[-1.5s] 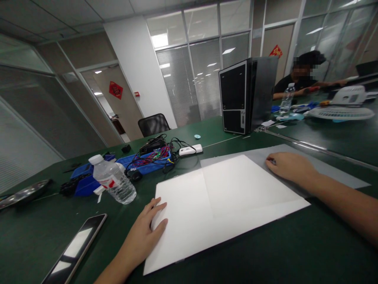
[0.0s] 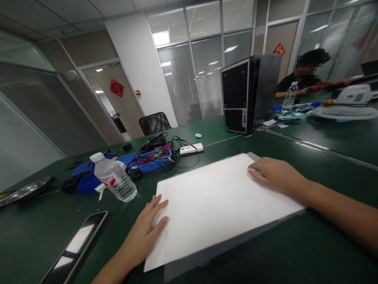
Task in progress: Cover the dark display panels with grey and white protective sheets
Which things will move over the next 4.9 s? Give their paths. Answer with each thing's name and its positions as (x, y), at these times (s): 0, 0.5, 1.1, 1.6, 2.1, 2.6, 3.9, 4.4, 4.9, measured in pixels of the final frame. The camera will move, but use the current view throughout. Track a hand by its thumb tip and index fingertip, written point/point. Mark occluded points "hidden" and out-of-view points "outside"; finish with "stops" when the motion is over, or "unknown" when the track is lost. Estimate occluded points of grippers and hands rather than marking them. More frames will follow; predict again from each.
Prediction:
translucent grey sheet: (222, 208) (217, 202) stops
left hand: (165, 217)/(168, 203) (168, 225)/(170, 204) (168, 230)/(172, 207) (164, 280)/(186, 228) (166, 264)/(182, 227) (172, 263)/(182, 225) (171, 260)/(182, 226) (170, 258)/(181, 226) (170, 257)/(182, 227)
right hand: (250, 171)/(249, 170) (245, 181)/(242, 176) (245, 182)/(242, 178) (249, 173)/(248, 170) (250, 174)/(247, 166) (250, 173)/(246, 165) (251, 174)/(245, 167) stops

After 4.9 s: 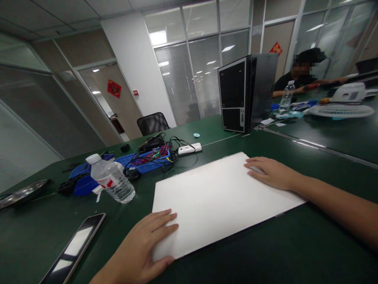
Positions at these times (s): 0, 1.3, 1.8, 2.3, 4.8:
translucent grey sheet: (216, 201) (217, 202) (217, 202) (217, 202) (211, 183)
white sheet: (216, 201) (216, 201) (216, 201) (216, 201) (210, 183)
left hand: (168, 257)/(180, 228) (166, 254)/(177, 228) (154, 209)/(150, 200) (158, 210)/(155, 203) (148, 224)/(154, 209)
right hand: (249, 173)/(244, 167) (249, 173)/(244, 167) (253, 164)/(252, 159) (251, 163)/(248, 161) (262, 154)/(259, 150)

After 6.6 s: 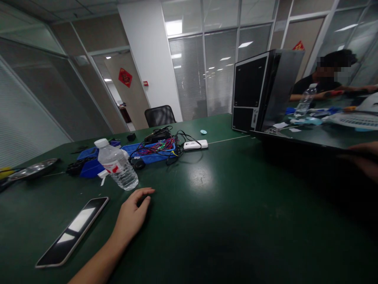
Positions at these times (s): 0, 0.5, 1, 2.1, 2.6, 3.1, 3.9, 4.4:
dark display panel: hidden hidden hidden (215, 205) (218, 245) stops
translucent grey sheet: hidden hidden hidden (332, 161) (261, 178) (236, 186) (214, 206) (214, 205)
left hand: (149, 196)/(153, 192) (149, 196)/(153, 192) (151, 193)/(156, 191) (156, 202)/(157, 192) (156, 203)/(158, 191) (157, 203)/(158, 191) (151, 201)/(158, 192) (152, 200)/(153, 188)

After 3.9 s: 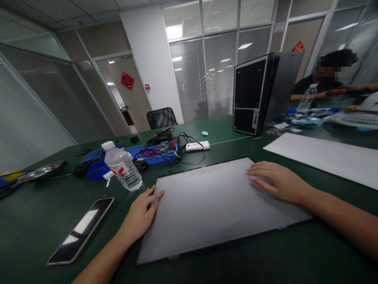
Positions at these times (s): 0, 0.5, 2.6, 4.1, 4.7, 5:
translucent grey sheet: (217, 205) (217, 204) (179, 213) hidden hidden hidden
right hand: (255, 181)/(248, 177) (260, 171)/(260, 171) unknown

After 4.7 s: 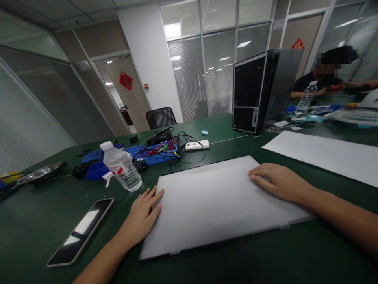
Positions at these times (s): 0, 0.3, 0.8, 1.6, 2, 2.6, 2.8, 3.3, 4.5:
white sheet: (328, 155) (328, 155) (338, 156) (270, 181) (264, 183) (231, 201) (225, 202) (219, 203) (219, 203)
right hand: (253, 180)/(248, 177) (272, 164)/(269, 156) (295, 156)/(294, 156) (251, 208)/(238, 200) (261, 174)/(257, 174) (255, 181)/(249, 178) (252, 184)/(246, 179) (247, 192)/(239, 183) (273, 164)/(266, 158)

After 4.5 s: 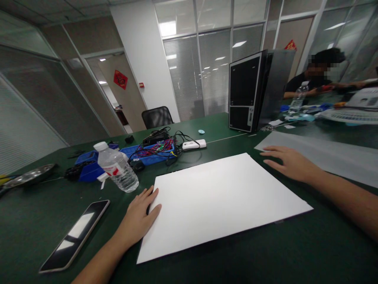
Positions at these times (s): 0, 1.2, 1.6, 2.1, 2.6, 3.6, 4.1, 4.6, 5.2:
white sheet: (216, 201) (216, 201) (216, 201) (216, 201) (216, 201) (216, 201) (216, 201) (216, 201) (215, 193)
translucent grey sheet: (325, 155) hidden (241, 190) (219, 203) (217, 200) (217, 198) (217, 197) (217, 197) (214, 191)
left hand: (160, 204)/(158, 190) (160, 203)/(158, 189) (160, 203)/(158, 189) (160, 204)/(158, 190) (156, 201)/(158, 189) (154, 200)/(158, 189) (159, 201)/(158, 189) (160, 203)/(157, 189) (152, 197)/(156, 188)

